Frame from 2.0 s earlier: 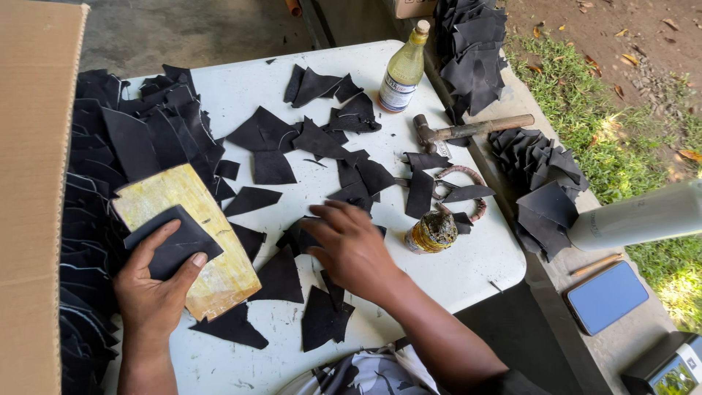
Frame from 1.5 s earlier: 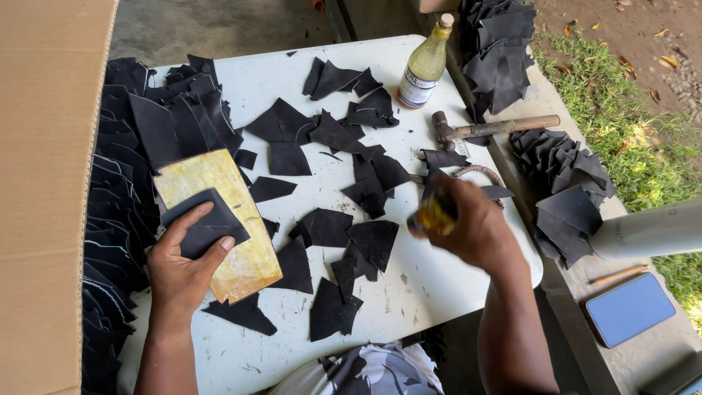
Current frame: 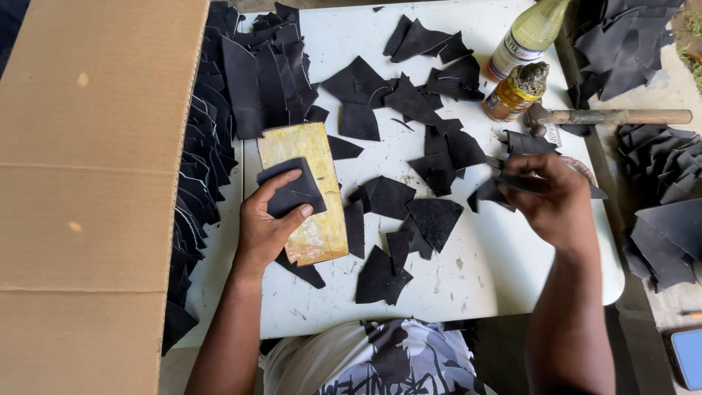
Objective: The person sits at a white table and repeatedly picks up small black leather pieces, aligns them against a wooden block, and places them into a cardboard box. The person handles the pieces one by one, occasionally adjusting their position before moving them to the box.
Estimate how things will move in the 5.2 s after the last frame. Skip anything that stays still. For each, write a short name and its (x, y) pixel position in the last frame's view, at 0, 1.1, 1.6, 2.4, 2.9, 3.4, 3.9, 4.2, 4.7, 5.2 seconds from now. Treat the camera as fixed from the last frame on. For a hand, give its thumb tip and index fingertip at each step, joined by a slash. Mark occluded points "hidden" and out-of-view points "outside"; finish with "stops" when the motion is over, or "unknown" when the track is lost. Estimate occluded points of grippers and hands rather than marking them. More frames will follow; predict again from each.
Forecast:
yellowish wooden block: (304, 193) (334, 201) (329, 198) (335, 201) (336, 197) (337, 193) (335, 196) (337, 197) stops
joined black leather patch: (293, 188) (323, 193) (319, 191) (326, 193) stops
curled black leather scrap: (502, 190) (381, 179) (374, 174) (365, 172) (368, 168) (371, 163) (382, 165) (369, 178) stops
left hand: (310, 208)/(301, 174) (340, 215)/(334, 179) (336, 210)/(329, 176) (339, 210)/(312, 158) (332, 209)/(303, 156) (334, 206)/(308, 168) (336, 212)/(326, 176) (341, 215)/(327, 174) stops
right hand: (508, 192)/(514, 172) (367, 208)/(364, 167) (366, 201)/(367, 173) (363, 208)/(359, 164) (364, 206)/(364, 158) (366, 203)/(367, 154) (378, 195)/(376, 160) (366, 210)/(361, 164) (361, 212)/(362, 159) (359, 211)/(360, 153)

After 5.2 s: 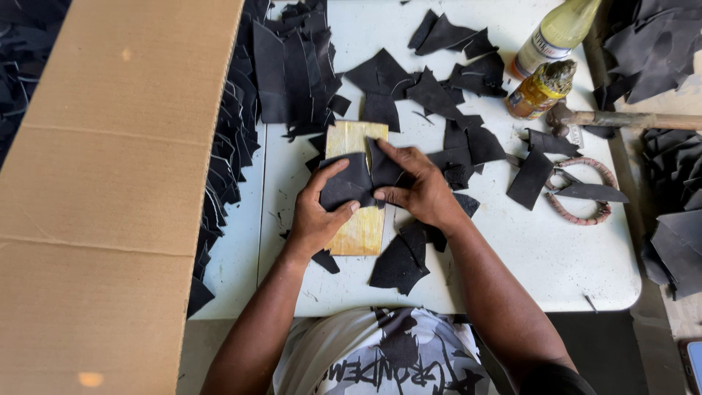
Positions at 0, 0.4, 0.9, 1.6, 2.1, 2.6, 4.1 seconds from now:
curled black leather scrap: (386, 167) (388, 171) (388, 169) (395, 163) (389, 174) (448, 170) (537, 226)
fan-shaped black leather scrap: (467, 205) (467, 205) (467, 205) (467, 205) (467, 205) (467, 205) (461, 187)
left hand: (358, 203)/(349, 161) (363, 208)/(361, 171) (363, 207)/(358, 169) (331, 195)/(319, 142) (360, 202)/(358, 167) (357, 204)/(354, 168) (350, 204)/(347, 172)
right hand: (374, 199)/(378, 142) (378, 199)/(373, 159) (381, 202)/(372, 163) (383, 200)/(379, 156) (376, 202)/(391, 128) (453, 172)/(451, 161) (468, 194)/(483, 185)

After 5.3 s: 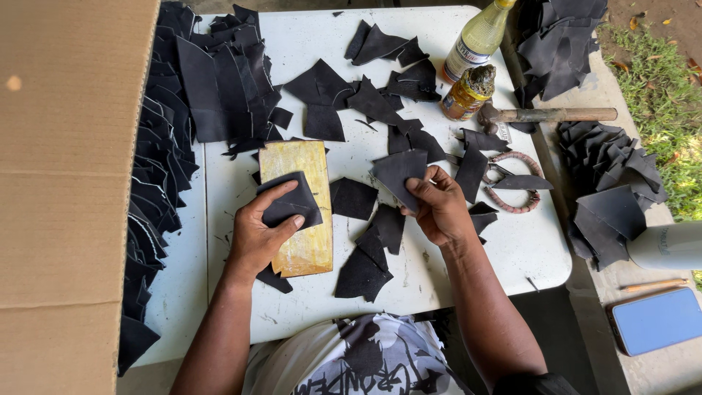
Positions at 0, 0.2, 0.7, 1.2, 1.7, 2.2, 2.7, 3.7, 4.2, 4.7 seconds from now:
joined black leather patch: (290, 201) (291, 198) (291, 200) (294, 206) (298, 210) (302, 212) (285, 205) (282, 202) (293, 207) (283, 205)
fan-shaped black leather scrap: (400, 176) (369, 166) (331, 185) (339, 195) (345, 196) (354, 193) (469, 228) (423, 220) stops
broad black leather scrap: (362, 275) (362, 275) (362, 275) (362, 275) (362, 275) (362, 275) (362, 275) (348, 267) (338, 186) (356, 235)
left hand: (303, 218)/(298, 185) (304, 216)/(298, 182) (304, 218)/(300, 183) (299, 213)/(295, 175) (250, 203)/(268, 156) (302, 210)/(301, 183) (294, 212)/(291, 190) (295, 211)/(285, 181) (306, 219)/(300, 184) (296, 217)/(288, 181)
right hand: (412, 180)/(419, 174) (377, 181)/(377, 161) (344, 191)/(348, 183) (343, 190)/(344, 188) (390, 157)/(349, 178) (362, 180)/(354, 180) (467, 225)/(472, 200) (354, 296)/(340, 259) (363, 187)/(367, 177) (388, 233)/(367, 201)

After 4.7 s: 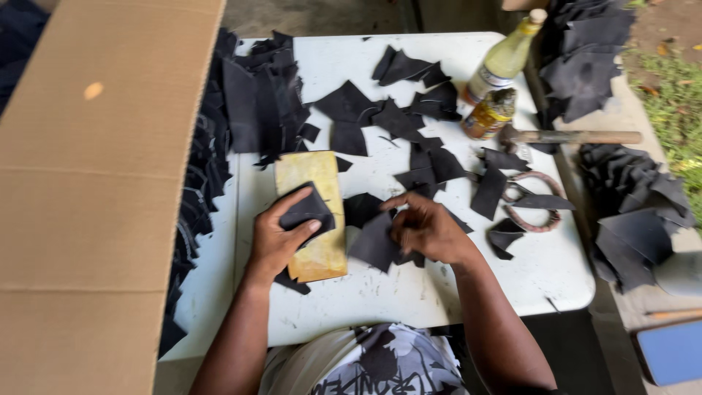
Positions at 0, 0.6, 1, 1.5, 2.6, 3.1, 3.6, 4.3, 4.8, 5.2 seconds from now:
yellowish wooden block: (311, 216) (293, 206) (292, 211) (300, 212) (300, 210) (299, 206) (297, 208) (286, 203) (276, 202) (289, 207)
joined black leather patch: (306, 212) (289, 206) (289, 210) (294, 210) (295, 208) (295, 204) (293, 206) (282, 203) (272, 202) (284, 205)
broad black leather scrap: (375, 241) (441, 271) stops
pentagonal black leather scrap: (418, 181) (418, 181) (418, 181) (421, 175) (394, 196) (423, 145) (360, 188) (361, 195) stops
trapezoid black leather scrap: hidden hidden hidden hidden (389, 114) (389, 114) (389, 114) (412, 121) (389, 148) (383, 166)
left hand: (318, 223)/(312, 189) (298, 210)/(291, 183) (298, 215)/(293, 188) (303, 216)/(297, 188) (306, 214)/(301, 187) (304, 213)/(300, 186) (302, 212)/(297, 185) (292, 207)/(284, 180) (281, 205)/(271, 179) (293, 211)/(286, 184)
right hand: (405, 241)/(386, 211) (477, 188)/(482, 174) (459, 172)/(455, 147) (424, 174)/(428, 160) (410, 213)/(406, 203) (427, 169)/(434, 157) (368, 216)/(361, 206) (409, 139)/(411, 131) (396, 172)/(401, 153) (396, 170)/(394, 157)

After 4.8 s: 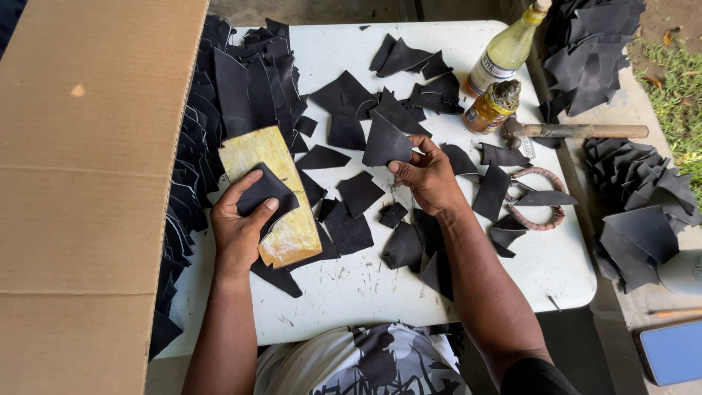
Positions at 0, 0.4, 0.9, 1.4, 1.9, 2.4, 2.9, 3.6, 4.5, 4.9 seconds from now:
yellowish wooden block: (270, 197) (283, 202) (288, 202) (243, 184) (242, 179) (245, 180) (244, 176) (247, 186) (265, 190) (267, 189)
joined black leather patch: (265, 197) (278, 200) (281, 200) (235, 184) (235, 180) (238, 179) (237, 179) (240, 187) (258, 188) (260, 187)
trapezoid black leather scrap: (386, 142) (380, 160) (374, 168) (422, 159) (401, 173) stops
tapered black leather scrap: (324, 245) (324, 245) (324, 245) (324, 245) (324, 245) (289, 252) (336, 192) (387, 159) (315, 224) (315, 224)
four-sided black leather scrap: hidden hidden hidden (290, 192) (290, 192) (290, 192) (290, 192) (290, 192) (290, 192) (316, 156)
left hand: (275, 201)/(264, 174) (288, 206)/(280, 179) (291, 206)/(285, 177) (238, 191)/(225, 159) (238, 185)/(227, 154) (246, 182)/(233, 156) (243, 180)/(229, 153) (248, 188)/(233, 162) (269, 195)/(258, 166) (274, 197)/(264, 168)
right hand: (394, 166)/(398, 146) (393, 164)/(391, 151) (389, 167)/(388, 143) (432, 146)/(437, 129) (368, 184)/(361, 173) (323, 232)/(311, 230) (361, 178)/(365, 169) (391, 166)/(391, 159) (337, 159)/(340, 150) (333, 164)/(333, 144)

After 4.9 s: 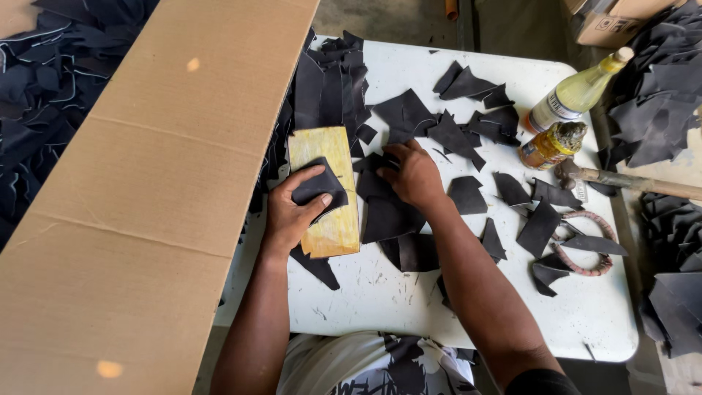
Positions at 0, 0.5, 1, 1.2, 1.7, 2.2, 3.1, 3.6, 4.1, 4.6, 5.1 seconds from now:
yellowish wooden block: (325, 192) (328, 192) (339, 197) (341, 200) (345, 202) (349, 203) (361, 202) (361, 203) (358, 201) (360, 210) (363, 203)
joined black leather patch: (318, 189) (322, 189) (332, 194) (336, 196) (339, 198) (342, 201) (351, 202) (352, 200) (348, 201) (349, 204) (355, 201)
four-sided black leather scrap: (380, 167) (408, 145) stops
triangular black leather scrap: (378, 168) (379, 172) (371, 181) (368, 184) (368, 187) (373, 185) (385, 182) stops
left hand: (330, 200)/(324, 171) (337, 207)/(335, 180) (344, 215)/(343, 181) (348, 217)/(347, 183) (350, 219)/(351, 185) (352, 221)/(354, 189) (276, 186)/(313, 152) (337, 193)/(335, 189) (333, 196)/(329, 189) (331, 194)/(326, 198) (347, 204)/(344, 190)
right hand: (385, 177)/(387, 157) (383, 184)/(389, 158) (389, 186)/(391, 179) (389, 188)/(389, 182) (379, 195)/(377, 182) (385, 191)/(388, 186) (377, 206)/(377, 189) (385, 192)/(378, 185) (388, 188)/(379, 183) (389, 190)/(379, 179) (392, 184)/(382, 181)

